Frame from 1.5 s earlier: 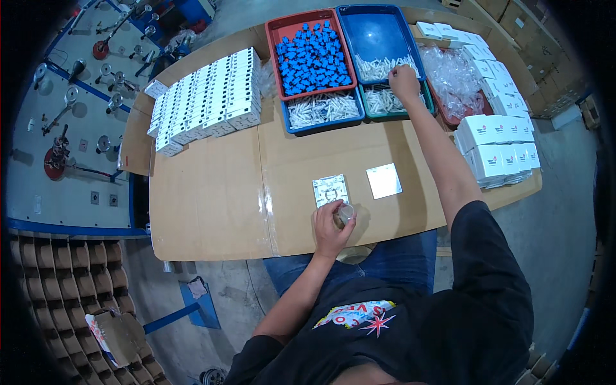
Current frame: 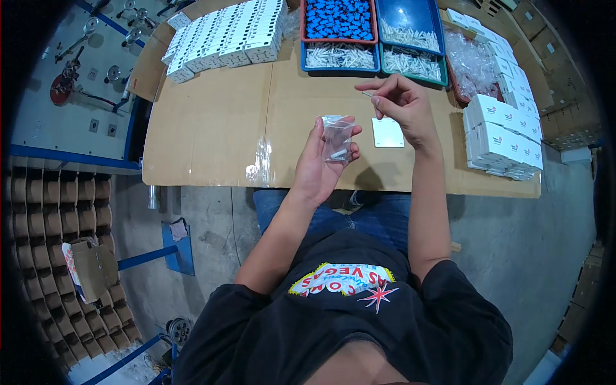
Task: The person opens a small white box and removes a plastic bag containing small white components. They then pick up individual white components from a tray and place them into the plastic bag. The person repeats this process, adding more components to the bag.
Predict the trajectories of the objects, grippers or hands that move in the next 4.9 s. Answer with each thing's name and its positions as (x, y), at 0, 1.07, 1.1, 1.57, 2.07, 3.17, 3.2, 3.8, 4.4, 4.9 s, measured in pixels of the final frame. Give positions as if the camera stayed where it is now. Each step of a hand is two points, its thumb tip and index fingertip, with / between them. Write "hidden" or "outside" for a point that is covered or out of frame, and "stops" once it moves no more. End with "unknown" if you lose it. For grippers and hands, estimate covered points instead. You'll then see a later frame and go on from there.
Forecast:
small clear plastic bag: (337, 141) (342, 147) (342, 147) (341, 146) (340, 150) (343, 156) (343, 156) (341, 156) (338, 156) (338, 150)
left hand: (314, 119)/(350, 119) (328, 123)/(351, 129) (327, 123)/(351, 129) (325, 125)/(348, 129) (325, 128)/(346, 132) (327, 130)/(350, 137) (328, 130)/(350, 136) (324, 127)/(348, 131) stops
right hand: (373, 98)/(380, 97) (351, 130)/(352, 126) (350, 130)/(351, 127) (343, 120)/(340, 125) (333, 127)/(342, 141) (328, 132)/(344, 152) (328, 131)/(343, 151) (330, 133)/(338, 146) (324, 133)/(335, 151) (332, 126)/(339, 142)

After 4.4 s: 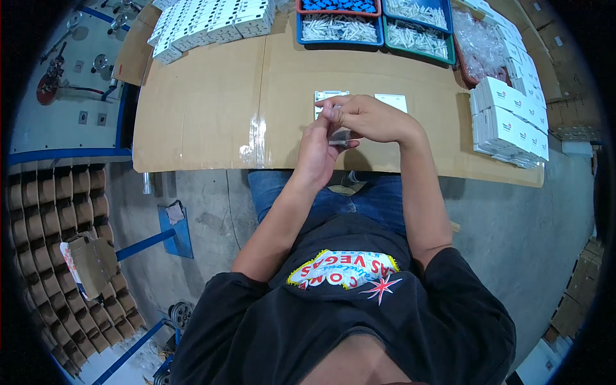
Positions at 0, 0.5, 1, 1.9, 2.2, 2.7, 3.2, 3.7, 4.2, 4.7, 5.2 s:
left hand: (320, 107)/(344, 107) (322, 105)/(345, 109) (321, 103)/(347, 110) (323, 105)/(348, 115) (323, 107)/(347, 116) (322, 105)/(346, 112) (319, 106)/(341, 108) (319, 105)/(342, 109) (321, 110)/(349, 117) (328, 116)/(355, 128) (329, 115)/(360, 124)
right hand: (324, 111)/(335, 130) (332, 103)/(340, 120) (326, 110)/(335, 126) (324, 113)/(343, 134) (322, 115)/(341, 135) (328, 107)/(332, 119) (328, 107)/(330, 115) (330, 108)/(331, 117) (342, 89)/(343, 96) (367, 40)/(364, 35) (355, 30)/(354, 26)

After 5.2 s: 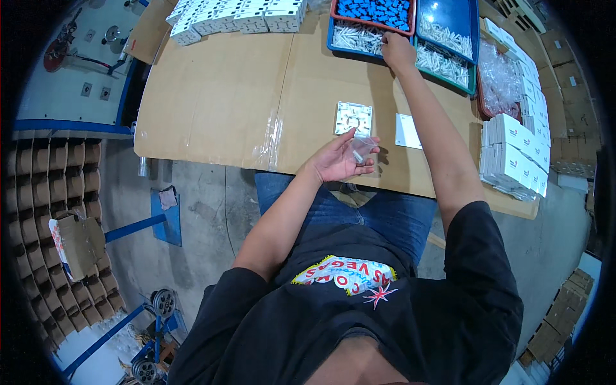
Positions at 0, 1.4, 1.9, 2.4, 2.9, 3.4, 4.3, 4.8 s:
small white stick component: hidden hidden hidden hidden hidden hidden (429, 78) (375, 138)
right hand: (385, 43)/(384, 39) (376, 142)/(372, 139) (366, 135)/(362, 138) (360, 136)/(361, 147) (381, 114)/(377, 120) (445, 71)/(447, 69) (435, 87)/(435, 85) (384, 138)/(382, 134)

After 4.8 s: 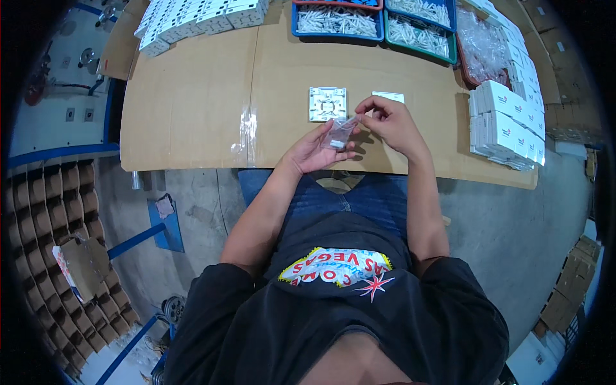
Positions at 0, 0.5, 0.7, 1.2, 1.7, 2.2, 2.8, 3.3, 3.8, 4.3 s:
small clear plastic bag: (340, 134) (337, 135) (335, 137) (345, 122) (344, 112) (346, 117) (346, 121) (347, 123) stops
left hand: (328, 118)/(353, 123) (327, 119)/(348, 123) (330, 119)/(352, 123) (334, 117)/(349, 118) (333, 112)/(338, 109) (331, 112)/(335, 107) (331, 112)/(336, 108) (335, 113)/(338, 108) (335, 114)/(337, 112) (341, 117)/(340, 111)
right hand: (360, 119)/(358, 115) (343, 130)/(345, 129) (345, 142)/(347, 141) (358, 128)/(356, 122) (362, 117)/(363, 103) (362, 113)/(359, 108) (358, 113)/(356, 108) (355, 115)/(353, 112) (350, 118)/(347, 114) (349, 117)/(348, 114)

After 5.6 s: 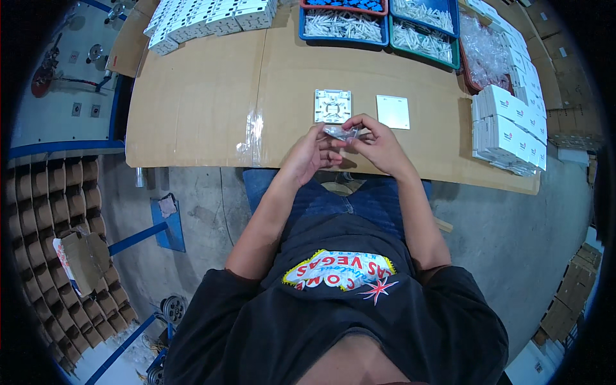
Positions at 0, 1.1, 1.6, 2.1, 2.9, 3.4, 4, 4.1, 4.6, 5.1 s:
small clear plastic bag: (341, 133) (337, 130) (333, 111) (331, 109) (336, 118) stops
left hand: (323, 124)/(339, 132) (335, 132)/(335, 117) (330, 114)/(334, 102) (323, 112)/(324, 103) (327, 120)/(328, 115) (326, 119)/(327, 113) (328, 126)/(325, 117) (325, 125)/(324, 116) (321, 121)/(315, 99) (332, 135)/(313, 94)
right hand: (351, 139)/(347, 128) (350, 135)/(346, 126) (348, 109)/(344, 103) (345, 109)/(341, 106) (348, 118)/(348, 114) (346, 118)/(348, 113) (345, 117)/(344, 113) (344, 117)/(342, 114) (349, 122)/(343, 120) (354, 119)/(348, 112)

